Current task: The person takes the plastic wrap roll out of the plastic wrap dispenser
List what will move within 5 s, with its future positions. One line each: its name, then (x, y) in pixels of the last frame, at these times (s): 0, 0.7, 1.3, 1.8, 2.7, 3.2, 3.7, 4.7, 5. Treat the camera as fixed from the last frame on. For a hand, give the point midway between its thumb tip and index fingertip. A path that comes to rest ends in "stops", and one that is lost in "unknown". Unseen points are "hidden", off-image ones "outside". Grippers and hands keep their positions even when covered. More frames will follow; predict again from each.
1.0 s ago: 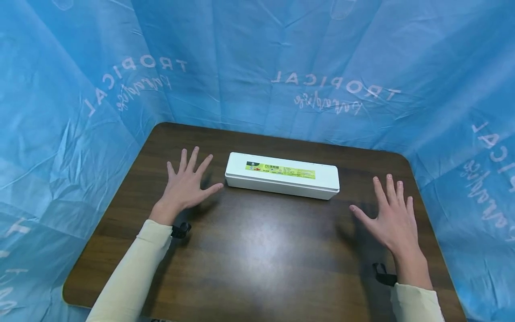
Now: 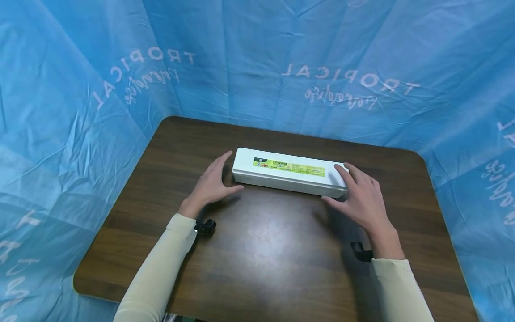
left hand: (238, 169) (245, 168) (246, 166) stops
right hand: (332, 184) (304, 177) (300, 178) (299, 177) (302, 175) (305, 175) (320, 177) (328, 178) (330, 173)

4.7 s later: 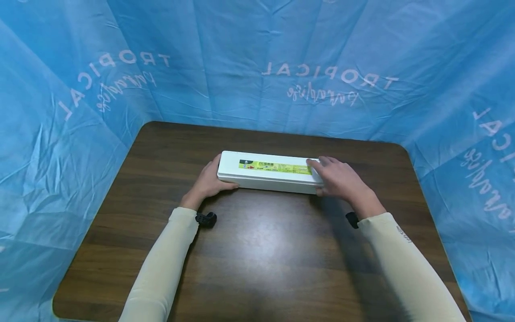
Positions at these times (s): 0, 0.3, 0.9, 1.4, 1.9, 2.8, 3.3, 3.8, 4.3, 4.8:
white dispenser lid with green label: (277, 167) (277, 160) (279, 155) (300, 145) (331, 148) (358, 170) (363, 174) stops
right hand: (313, 176) (316, 172) (317, 167) (338, 164) (363, 174) (386, 196) (389, 201) stops

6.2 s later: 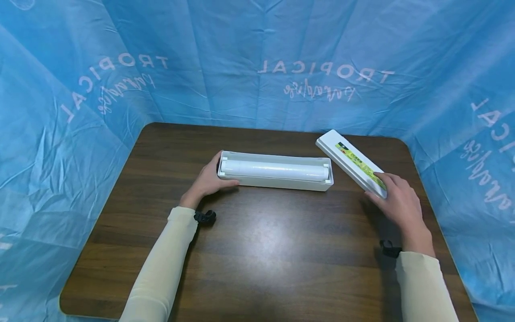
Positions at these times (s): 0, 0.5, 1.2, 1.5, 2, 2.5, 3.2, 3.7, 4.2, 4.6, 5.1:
plastic wrap roll: (275, 170) (275, 170) (275, 170) (275, 170) (275, 170) (274, 169) (276, 168) (276, 167) (276, 168) (288, 162) (309, 156)
right hand: (373, 185) (352, 177) (320, 170) (316, 171) (311, 173) (307, 173) (310, 171) (310, 170) (311, 171) (323, 170) (343, 174)

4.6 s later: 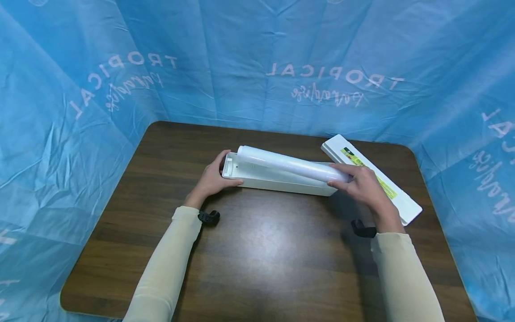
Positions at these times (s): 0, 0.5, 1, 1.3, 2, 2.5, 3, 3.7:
plastic wrap roll: (295, 165) (315, 161) (340, 161) (350, 169) (364, 178) (360, 184) (359, 188) (359, 188)
right hand: (330, 175) (350, 180) (372, 188) (381, 195) (394, 206) (391, 210) stops

